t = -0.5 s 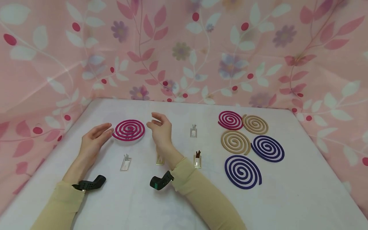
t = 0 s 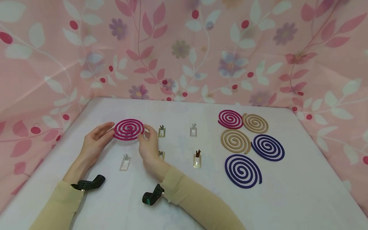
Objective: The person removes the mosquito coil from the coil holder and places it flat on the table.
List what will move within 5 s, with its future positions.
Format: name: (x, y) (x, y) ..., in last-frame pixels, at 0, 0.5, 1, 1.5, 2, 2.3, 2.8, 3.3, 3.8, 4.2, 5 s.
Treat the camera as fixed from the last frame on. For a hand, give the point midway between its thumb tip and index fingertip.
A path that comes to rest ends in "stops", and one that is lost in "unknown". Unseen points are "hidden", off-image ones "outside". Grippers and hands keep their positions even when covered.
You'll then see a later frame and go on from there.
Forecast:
magenta spiral mosquito coil: (129, 129) (129, 129) (129, 128) (128, 127) (128, 128) (128, 128) (129, 127) (128, 126) (136, 125) (160, 129) (203, 142)
left hand: (110, 129) (112, 129) (112, 129) (111, 129) (110, 128) (109, 128) (110, 129) (108, 127) (116, 124) (140, 128) (187, 141)
right hand: (139, 130) (137, 133) (136, 132) (135, 131) (135, 131) (135, 132) (139, 128) (139, 125) (148, 125) (173, 129) (220, 142)

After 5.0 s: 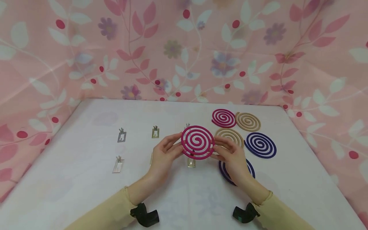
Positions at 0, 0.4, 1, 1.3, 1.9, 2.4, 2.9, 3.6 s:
magenta spiral mosquito coil: (197, 142) (215, 144) (238, 146) (249, 145) (254, 149) (263, 156) (272, 167) (273, 174)
left hand: (181, 141) (198, 142) (222, 142) (233, 141) (238, 145) (247, 152) (257, 165) (261, 172)
right hand: (214, 142) (231, 142) (255, 144) (264, 143) (269, 145) (276, 148) (281, 155) (281, 161)

